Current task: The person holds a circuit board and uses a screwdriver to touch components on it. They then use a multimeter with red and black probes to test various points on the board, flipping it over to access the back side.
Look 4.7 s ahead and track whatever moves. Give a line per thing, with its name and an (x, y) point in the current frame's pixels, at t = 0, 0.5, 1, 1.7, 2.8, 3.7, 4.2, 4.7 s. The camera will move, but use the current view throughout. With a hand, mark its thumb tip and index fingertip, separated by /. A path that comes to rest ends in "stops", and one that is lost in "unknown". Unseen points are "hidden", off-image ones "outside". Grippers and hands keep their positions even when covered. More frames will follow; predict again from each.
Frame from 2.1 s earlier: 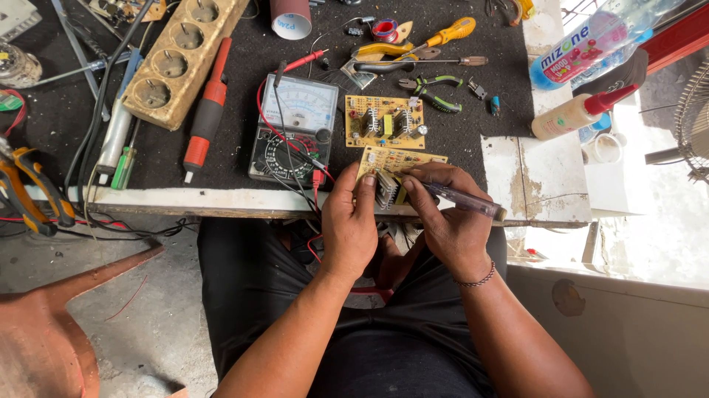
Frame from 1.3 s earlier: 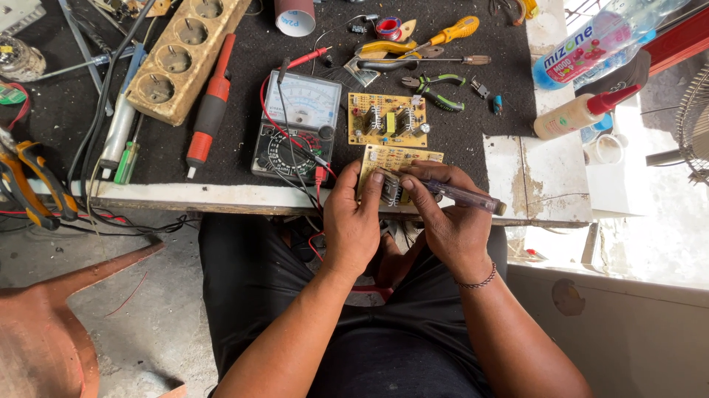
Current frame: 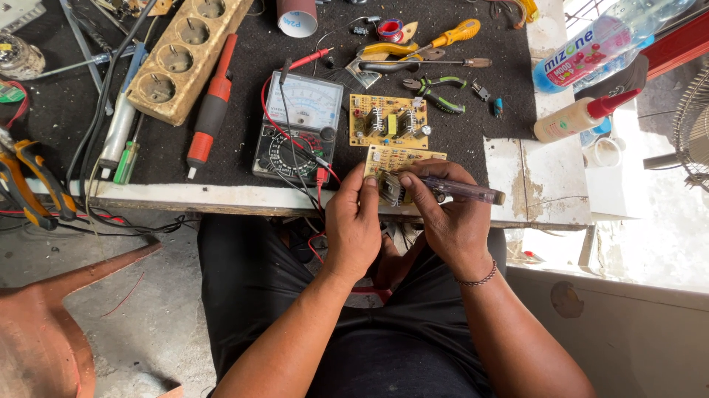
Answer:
yellow circuit board with heat sinks: (402, 180) (402, 181) (403, 180) (403, 180) (402, 180) (401, 175) (412, 163) (412, 147)
translucent purple tester screwdriver: (449, 187) (444, 188) (450, 179) (446, 182) (475, 176) (454, 138) (465, 128) (465, 128)
left hand: (370, 179)/(372, 159) (369, 180)/(371, 162) (370, 180)/(372, 161) (371, 177)/(371, 157) (371, 178)/(371, 161) (367, 180)/(372, 162) (385, 188)/(384, 160) (378, 193)/(378, 176)
right hand: (404, 174)/(412, 168) (401, 175)/(413, 173) (408, 170)/(417, 170) (401, 174)/(411, 171) (424, 168)/(431, 167) (455, 148)/(470, 144) (462, 147)/(449, 134) (435, 104)/(435, 101)

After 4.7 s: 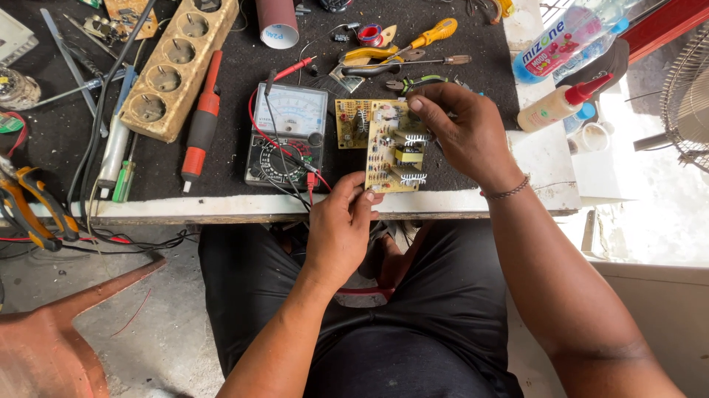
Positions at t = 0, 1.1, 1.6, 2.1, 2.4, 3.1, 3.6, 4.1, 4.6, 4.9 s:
yellow circuit board with heat sinks: (397, 146) (381, 139) stops
black multimeter probe: (270, 82) (270, 82) (270, 82) (269, 83) (333, 162) (422, 243) (422, 241) (431, 245) (416, 295) (411, 305)
red multimeter probe: (294, 69) (294, 69) (294, 69) (294, 69) (294, 69) (294, 69) (249, 80) (382, 196) (380, 292) (375, 303)
left hand: (368, 193)/(367, 177) (334, 174)/(331, 164) (286, 155)/(266, 153) (266, 91)/(264, 79) (323, 189)/(329, 177) (245, 94)/(246, 98) (243, 100)/(245, 76) (384, 277)/(404, 280) (364, 259)/(401, 241) (387, 271)/(410, 255)
right hand: (415, 103)/(416, 100) (466, 108)/(473, 95) (426, 88)/(432, 95) (383, 228)/(385, 236) (400, 223)/(424, 165) (406, 240)/(405, 224) (414, 237)/(413, 217) (401, 260)/(409, 238) (406, 292)/(382, 271) (391, 298)/(386, 292)

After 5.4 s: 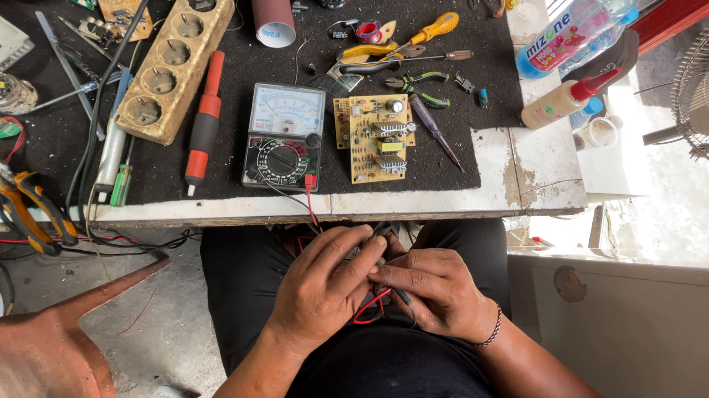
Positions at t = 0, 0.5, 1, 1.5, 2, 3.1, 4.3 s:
black multimeter probe: (371, 240) (311, 180) (329, 155) (334, 159) stops
red multimeter probe: (379, 295) (420, 285) (438, 216) (416, 200) (405, 192) stops
left hand: (368, 258)/(381, 241) (326, 182)/(322, 165) (344, 151)/(340, 140) (349, 153)/(347, 144) stops
right hand: (391, 292)/(372, 273) (424, 265)/(402, 250) (445, 213)/(441, 212) (412, 206)/(409, 193) (399, 199)/(395, 186) stops

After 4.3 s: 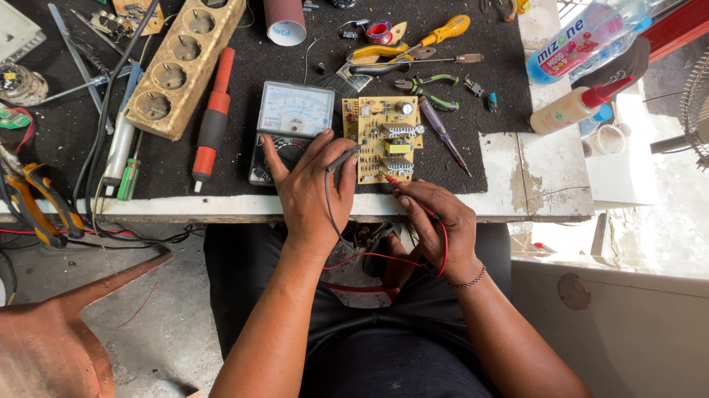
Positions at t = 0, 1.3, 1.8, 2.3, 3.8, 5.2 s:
red multimeter probe: (407, 192) (397, 189) stops
right hand: (402, 199)/(400, 188) (395, 201)/(392, 185) (393, 201)/(388, 185) stops

